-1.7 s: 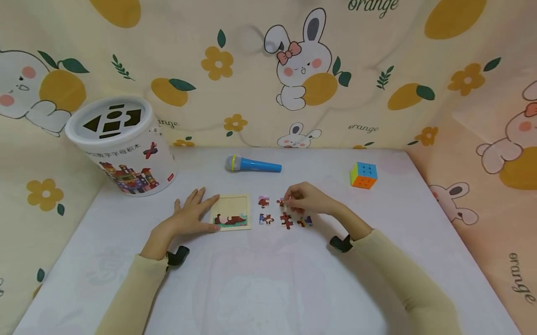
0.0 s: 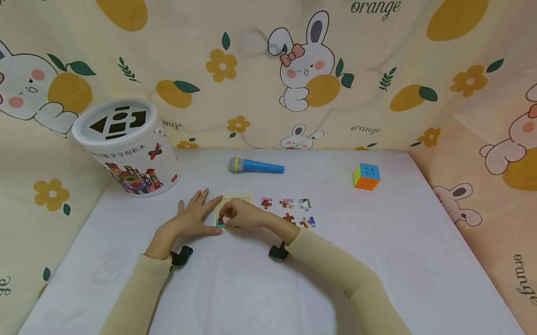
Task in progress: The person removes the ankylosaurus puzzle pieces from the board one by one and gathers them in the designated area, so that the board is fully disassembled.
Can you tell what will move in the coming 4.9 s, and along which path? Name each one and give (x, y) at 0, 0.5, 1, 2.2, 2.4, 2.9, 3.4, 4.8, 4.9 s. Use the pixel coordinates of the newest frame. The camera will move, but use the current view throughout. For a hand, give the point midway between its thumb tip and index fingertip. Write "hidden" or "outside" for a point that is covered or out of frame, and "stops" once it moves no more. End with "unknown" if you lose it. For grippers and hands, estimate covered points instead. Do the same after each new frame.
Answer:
brown and teal corner puzzle piece: (222, 221) (221, 222) (222, 221) (249, 220) (258, 232) (269, 238) stops
right hand: (228, 222) (228, 218) (229, 217) (253, 214) (262, 226) (273, 234) (275, 237) (237, 219) (237, 220)

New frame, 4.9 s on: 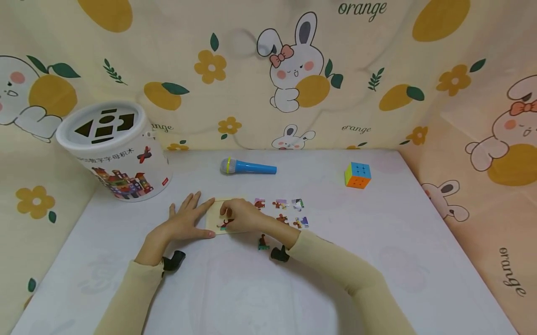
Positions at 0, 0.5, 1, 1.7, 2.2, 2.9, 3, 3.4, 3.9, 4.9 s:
brown dinosaur body puzzle piece: (226, 224) (226, 224) (226, 223) (227, 224) (231, 222) (264, 224) (269, 226) (281, 239) (284, 241) (285, 242)
right hand: (230, 222) (230, 225) (231, 226) (233, 221) (238, 217) (272, 221) (277, 223) (288, 235) (291, 239) (287, 236)

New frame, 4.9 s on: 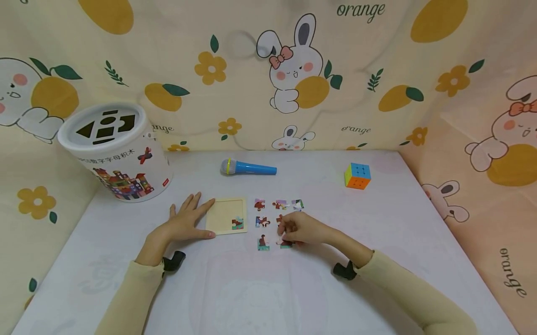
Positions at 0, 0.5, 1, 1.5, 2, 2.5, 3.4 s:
green and brown corner puzzle piece: (237, 223) (237, 223) (237, 223) (237, 223) (236, 224) (235, 226) (295, 231)
right hand: (286, 237) (256, 224) (240, 221) (239, 221) (238, 222) (240, 227) (300, 228)

